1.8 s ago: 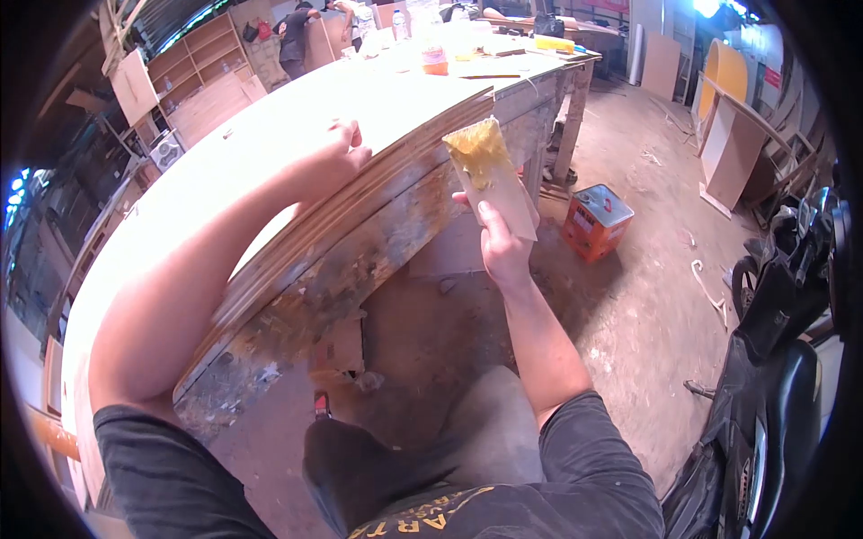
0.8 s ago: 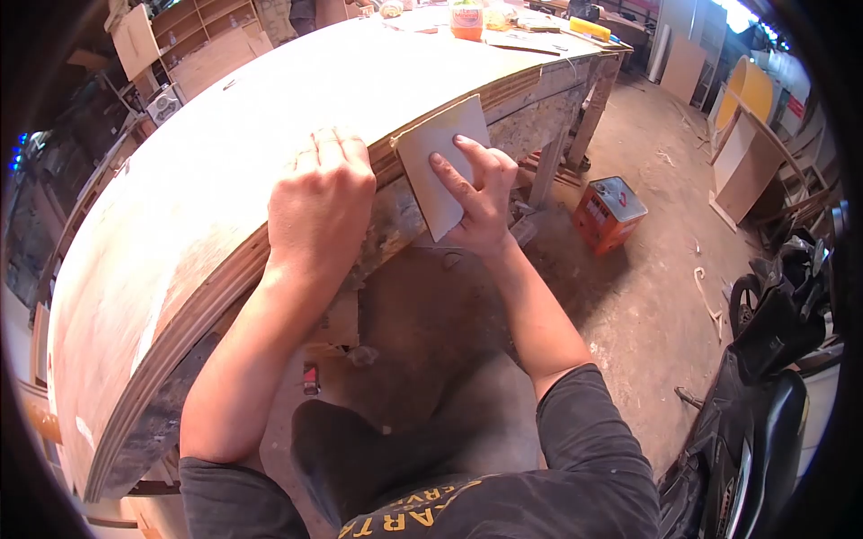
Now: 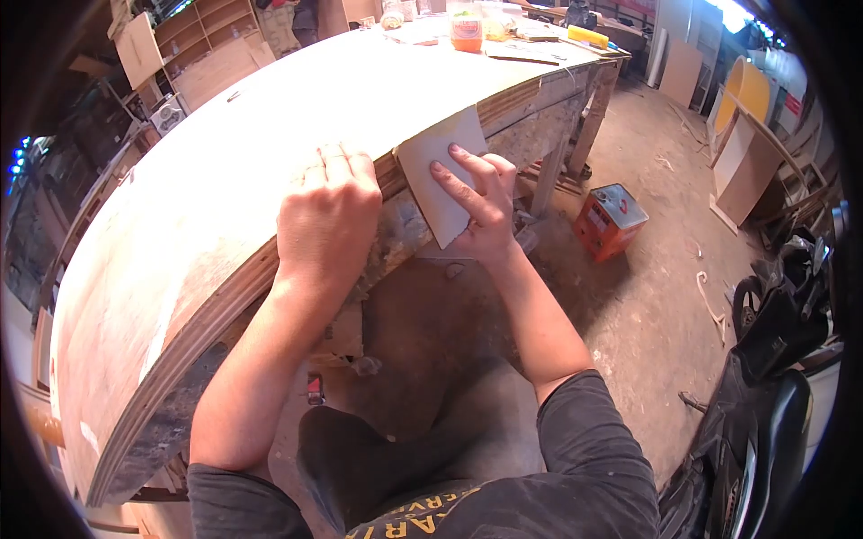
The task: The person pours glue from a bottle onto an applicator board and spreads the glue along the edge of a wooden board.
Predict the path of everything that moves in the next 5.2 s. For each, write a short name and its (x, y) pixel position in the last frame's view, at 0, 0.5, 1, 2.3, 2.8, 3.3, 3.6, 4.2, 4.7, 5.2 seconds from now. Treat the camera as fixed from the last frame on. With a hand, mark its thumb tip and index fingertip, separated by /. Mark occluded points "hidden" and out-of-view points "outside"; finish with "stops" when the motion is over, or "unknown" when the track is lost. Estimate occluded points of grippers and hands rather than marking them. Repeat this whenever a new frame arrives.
square glue applicator board: (444, 172) (488, 215) (475, 225) (372, 205) (383, 242) (372, 233) (387, 277) (314, 274) (316, 281) (418, 326)
left hand: (337, 188)/(340, 149) (334, 189)/(339, 155) (289, 286)/(266, 173) (211, 298)/(210, 250) (210, 299)/(210, 251) (210, 298)/(210, 251) (210, 298)/(209, 251) (214, 297)/(208, 252) (215, 296)/(209, 253) (215, 307)/(206, 258)
right hand: (430, 203)/(431, 167) (487, 238)/(487, 202) (456, 265)/(460, 197) (369, 241)/(345, 209) (375, 273)/(363, 241) (373, 265)/(356, 233) (391, 307)/(378, 272) (320, 308)/(298, 279) (320, 318)/(296, 287) (404, 354)/(392, 312)

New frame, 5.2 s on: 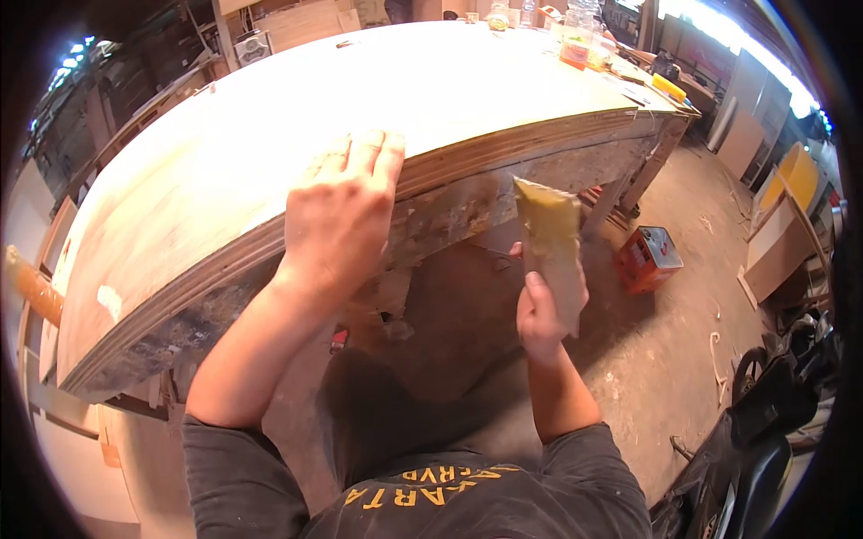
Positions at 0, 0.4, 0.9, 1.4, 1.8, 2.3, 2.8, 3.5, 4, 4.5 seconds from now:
square glue applicator board: (552, 252) (584, 242) (546, 226) (402, 91) (390, 86) (423, 85) (570, 205) (515, 236) (539, 75) (547, 86)
left hand: (376, 185)/(389, 138) (220, 263)/(212, 216) (205, 270)/(186, 229) (84, 357)/(79, 382) (80, 356)/(72, 378) (157, 326)/(79, 308) (261, 220)/(320, 167) (272, 228)/(331, 186) (271, 231)/(329, 189) (266, 235)/(323, 192)
right hand: (527, 278)/(539, 234) (561, 281)/(562, 229) (502, 257)/(501, 183) (367, 109)/(369, 62) (363, 102)/(359, 72) (416, 84)/(381, 63) (569, 227)/(551, 181) (481, 257)/(494, 209) (506, 79)/(492, 58) (508, 93)/(496, 72)

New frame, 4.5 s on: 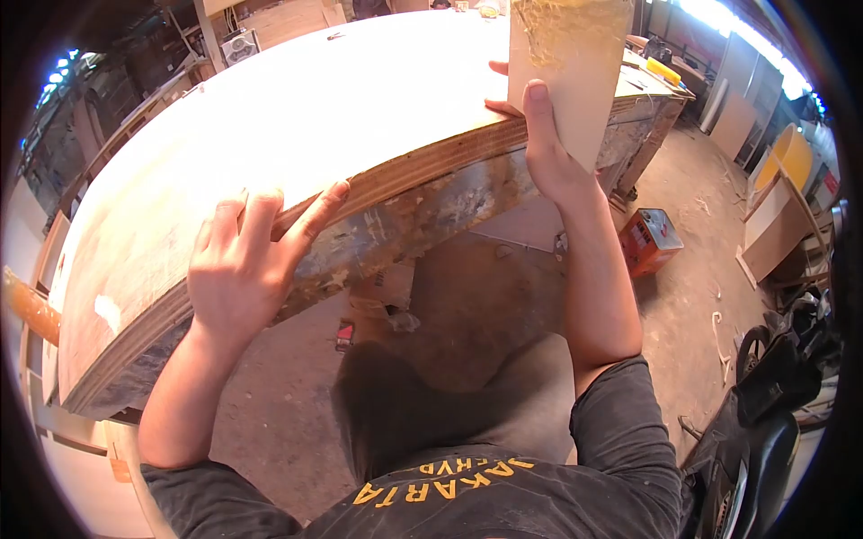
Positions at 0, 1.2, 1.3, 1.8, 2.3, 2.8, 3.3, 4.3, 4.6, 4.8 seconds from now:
square glue applicator board: (566, 70) (571, 71) (570, 68) (563, 72) (579, 171) (456, 179) (420, 166) (455, 215) (438, 211) (443, 220)
left hand: (277, 231)/(340, 181) (277, 231)/(341, 182) (276, 233)/(341, 182) (270, 234)/(336, 186) (272, 233)/(339, 189) (277, 236)/(334, 196) (271, 232)/(289, 183) stops
right hand: (531, 76)/(512, 56) (535, 79)/(515, 48) (534, 78)/(514, 48) (533, 83)/(509, 61) (574, 194)/(547, 148) (415, 199)/(486, 146) (398, 187)/(425, 141) (438, 249)/(453, 200) (429, 243)/(434, 196) (435, 249)/(438, 204)

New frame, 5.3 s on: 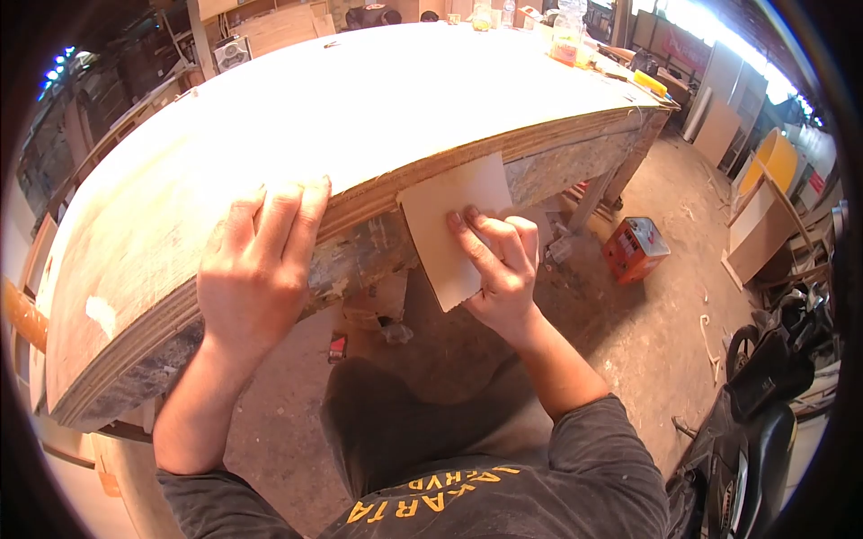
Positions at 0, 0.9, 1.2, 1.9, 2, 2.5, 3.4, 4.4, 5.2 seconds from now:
square glue applicator board: (456, 226) (391, 221) (401, 239) (425, 268) (428, 237) (431, 238) (503, 366) (543, 150) hidden
left hand: (292, 234)/(314, 183) (280, 234)/(268, 139) (279, 238)/(273, 143) (277, 244)/(283, 148) (281, 240)/(286, 151) (279, 248)/(288, 153) (294, 226)/(306, 170) unknown
right hand: (450, 259)/(453, 216) (395, 260)/(375, 220) (405, 274)/(391, 235) (424, 309)/(423, 258) (431, 286)/(425, 236) (438, 288)/(433, 245) (508, 380)/(500, 377) (605, 261)/(530, 218) unknown

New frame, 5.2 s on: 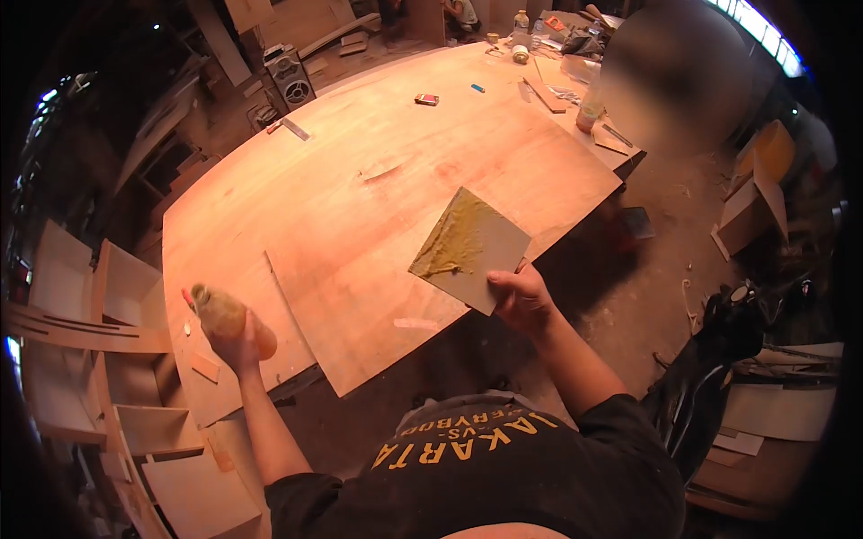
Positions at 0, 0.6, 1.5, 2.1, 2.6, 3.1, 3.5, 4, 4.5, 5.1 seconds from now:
square glue applicator board: (469, 251) (532, 261) (524, 267) (518, 279) (505, 310) (470, 301) (378, 324) (295, 353) (447, 245) (584, 242)
plastic bottle of yellow glue: (233, 321) (386, 287) (356, 281) (355, 281) (341, 255) (343, 309) (284, 314) (255, 307) (230, 328) (234, 332)
left hand: (248, 312)/(208, 304) (370, 301)/(402, 233) (349, 292)/(393, 236) (348, 284)/(384, 230) (334, 285)/(357, 212) (342, 346)/(352, 258) (297, 338)/(282, 262) (275, 316)/(249, 270) (229, 309)/(211, 324) (239, 320)/(220, 338)
right hand: (492, 273)/(477, 248) (565, 272)/(538, 249) (553, 276)/(527, 249) (546, 286)/(517, 260) (531, 305)/(503, 277) (500, 301)/(462, 281) (404, 328)/(385, 301) (316, 363)/(305, 344) (456, 273)/(456, 242) (589, 257)/(589, 237)

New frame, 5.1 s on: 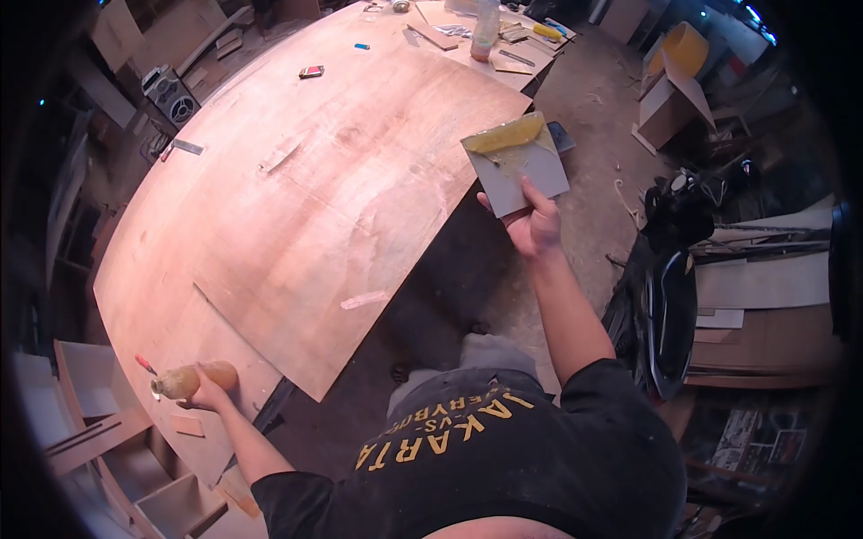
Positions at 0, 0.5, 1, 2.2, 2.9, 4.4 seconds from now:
square glue applicator board: (515, 163) (528, 190) (505, 205) (480, 221) stops
left hand: (195, 365)/(186, 391) (420, 260)/(406, 241) (428, 245)/(422, 229) (396, 283)/(379, 274) (397, 284)/(389, 275) (428, 236)/(419, 230)
right hand: (526, 178)/(520, 157) (535, 197)/(527, 184) (514, 212)/(506, 201) (487, 227)/(483, 217) stops

